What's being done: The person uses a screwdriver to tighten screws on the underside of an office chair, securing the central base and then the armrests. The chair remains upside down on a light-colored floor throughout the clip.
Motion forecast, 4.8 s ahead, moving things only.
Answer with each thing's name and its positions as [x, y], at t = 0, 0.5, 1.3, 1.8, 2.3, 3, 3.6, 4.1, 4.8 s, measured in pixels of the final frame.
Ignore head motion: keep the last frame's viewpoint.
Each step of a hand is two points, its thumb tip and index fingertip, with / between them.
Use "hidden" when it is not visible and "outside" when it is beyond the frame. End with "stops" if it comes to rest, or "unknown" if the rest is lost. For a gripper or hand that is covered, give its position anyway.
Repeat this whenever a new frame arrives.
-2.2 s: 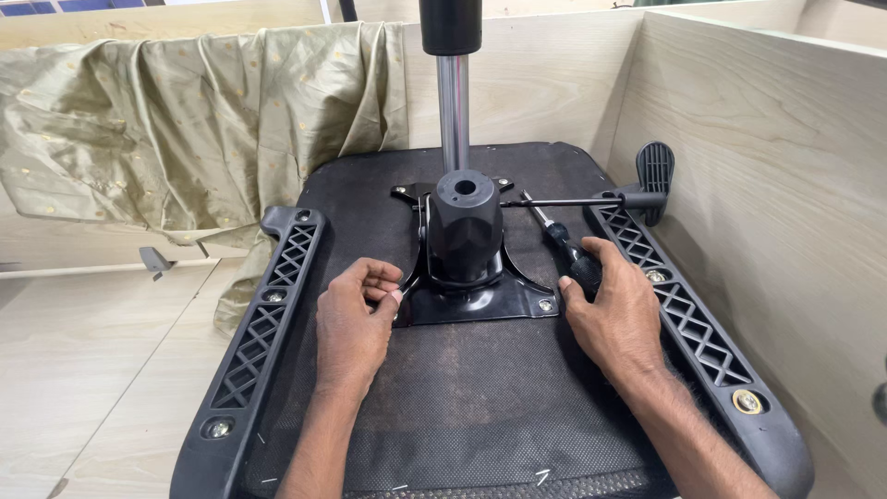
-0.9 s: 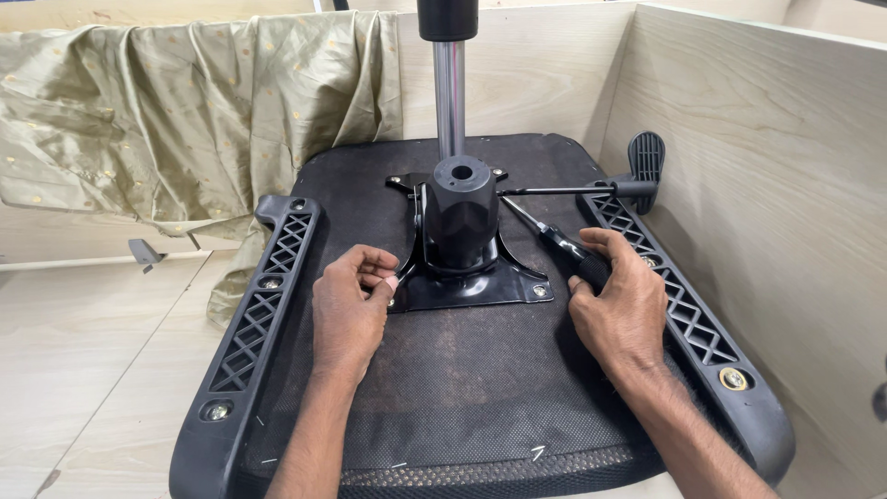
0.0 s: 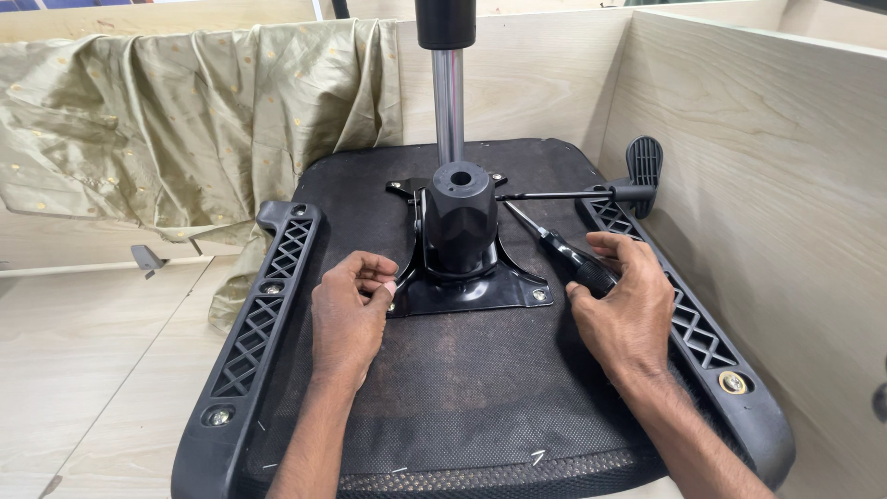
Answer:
black-handled screwdriver: [565, 252] [621, 225] [455, 151] [377, 183] [367, 189] [365, 189] [363, 189] [369, 184] [353, 182]
left hand: [392, 286]/[395, 270] [382, 279]/[391, 268] [377, 284]/[400, 266] [375, 285]/[406, 277] [376, 278]/[405, 277] [368, 279]/[389, 266] [393, 272]/[406, 265] [389, 275]/[395, 260] [379, 265]/[388, 264]
right hand: [571, 288]/[590, 240] [621, 233]/[666, 194] [443, 100]/[473, 9] [349, 147]/[376, 69] [320, 168]/[364, 73] [322, 172]/[348, 71] [333, 172]/[346, 71] [343, 209]/[373, 137] [367, 257]/[368, 243]

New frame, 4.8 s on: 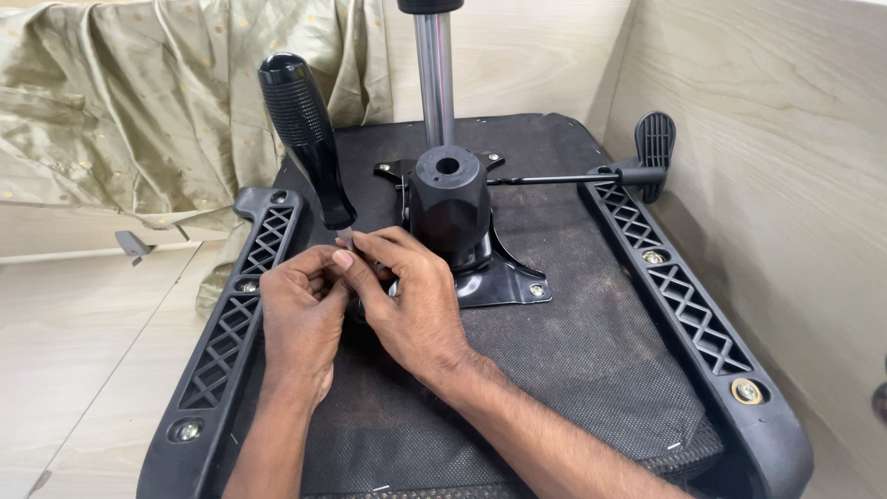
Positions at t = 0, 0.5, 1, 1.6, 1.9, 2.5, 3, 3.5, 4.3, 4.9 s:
black-handled screwdriver: [323, 173] [316, 179] [328, 179] [322, 179] [332, 176] [324, 168] [317, 180] [330, 179] [309, 186] [319, 180]
left hand: [358, 263]/[367, 262] [356, 262]/[363, 266] [351, 258]/[350, 287] [317, 238]/[326, 203] [333, 198]/[349, 175] [353, 189]/[326, 191] [367, 196]/[307, 195] [344, 195]/[332, 159] [359, 201]/[319, 190] [352, 203]/[336, 189]
right hand: [340, 257]/[344, 240] [343, 259]/[337, 241] [331, 259]/[351, 252] [338, 263]/[341, 249] [352, 264]/[352, 252] [333, 272]/[343, 256] [333, 274]/[344, 263] [334, 273]/[348, 268] [350, 281]/[341, 265] [350, 283]/[341, 269]

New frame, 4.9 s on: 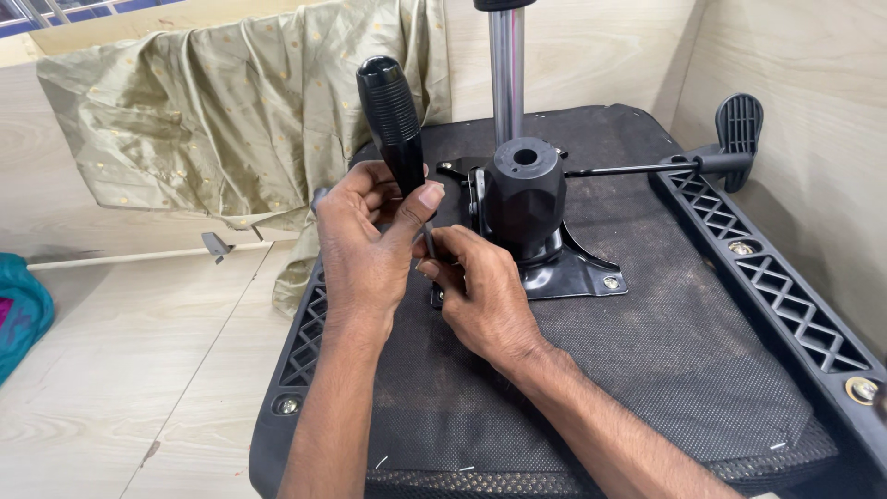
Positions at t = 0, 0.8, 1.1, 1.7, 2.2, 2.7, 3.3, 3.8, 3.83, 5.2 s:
left hand: [446, 187]/[424, 176] [448, 178]/[406, 159] [424, 186]/[422, 148] [441, 185]/[424, 150] [457, 191]/[426, 174] [464, 186]/[397, 188] [439, 194]/[431, 159] [455, 189]/[404, 167] [454, 190]/[409, 166] [448, 187]/[396, 203]

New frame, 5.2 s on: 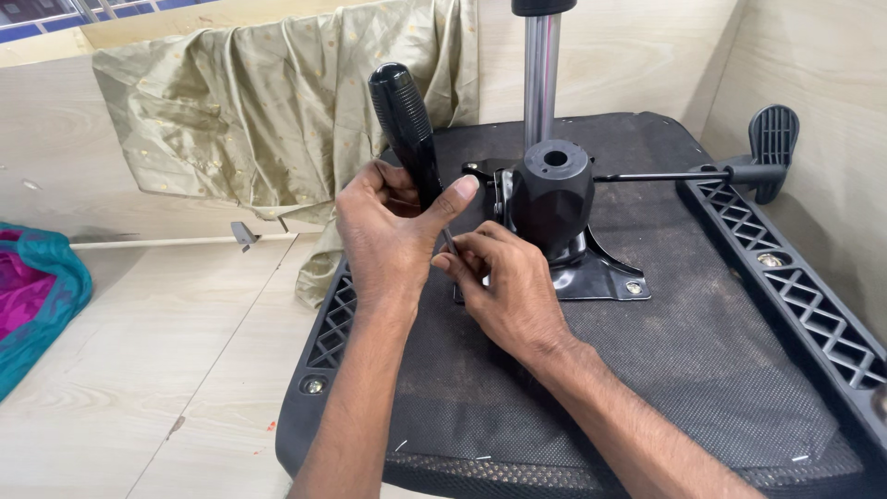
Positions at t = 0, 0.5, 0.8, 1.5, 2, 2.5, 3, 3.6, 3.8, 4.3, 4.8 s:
black-handled screwdriver: [423, 169] [433, 167] [431, 165] [439, 158] [441, 152] [448, 157] [456, 162] [440, 161] [437, 160] [426, 163] [437, 156]
left hand: [477, 181]/[425, 195] [470, 191]/[454, 147] [467, 191]/[452, 159] [491, 174]/[435, 182] [454, 168]/[458, 148] [474, 180]/[447, 169] [488, 185]/[449, 176] [463, 178]/[446, 156] [469, 178]/[434, 157] [469, 172]/[415, 169] [447, 187]/[454, 157]

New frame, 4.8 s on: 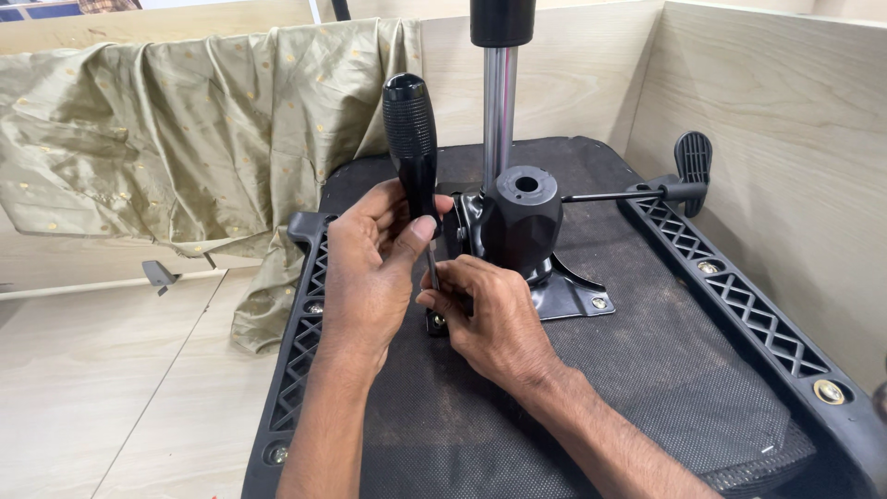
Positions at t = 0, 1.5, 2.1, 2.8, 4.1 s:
black-handled screwdriver: [419, 187] [411, 191] [423, 186] [397, 160] [223, 301]
left hand: [435, 219]/[441, 189] [438, 220]/[443, 196] [453, 214]/[450, 200] [299, 344]/[287, 328] [279, 385]/[301, 388]
right hand: [420, 301]/[429, 288] [415, 307]/[425, 295] [422, 303]/[433, 295] [368, 290]/[373, 269] [199, 401]/[252, 338]

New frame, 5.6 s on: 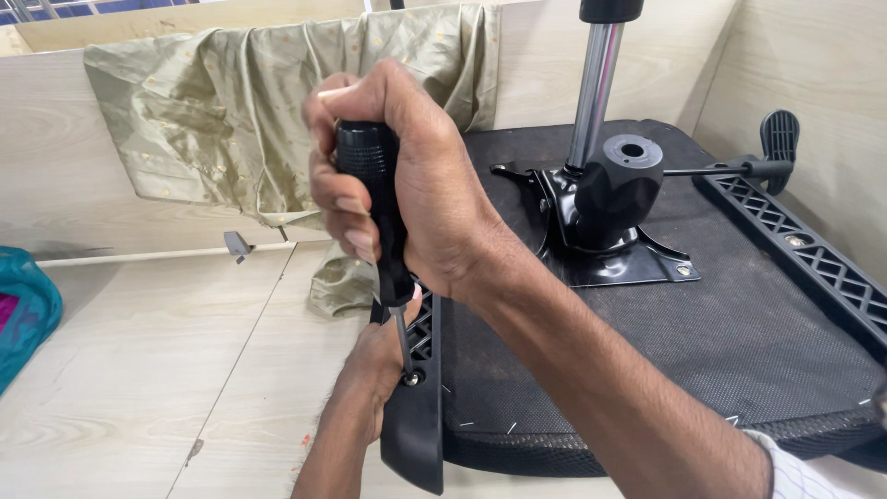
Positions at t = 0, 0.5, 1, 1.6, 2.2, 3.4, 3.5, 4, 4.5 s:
black-handled screwdriver: [387, 243] [368, 242] [380, 254] [379, 243] [380, 248] [390, 239] [389, 241] [385, 249] [378, 243]
left hand: [416, 295]/[403, 331] [411, 297]/[417, 348] [419, 299]/[411, 347] [379, 303]/[391, 309] [430, 377]/[431, 317] [409, 317]/[422, 321] [408, 318]/[415, 323] [417, 316]/[411, 341] [417, 317]/[408, 337]
right hand: [357, 93]/[336, 148] [359, 86]/[306, 120] [295, 124]/[305, 138] [302, 179]/[339, 116] [310, 221]/[351, 96] [329, 210]/[334, 94] [336, 212]/[334, 99] [316, 232]/[340, 107] [362, 202]/[326, 82]

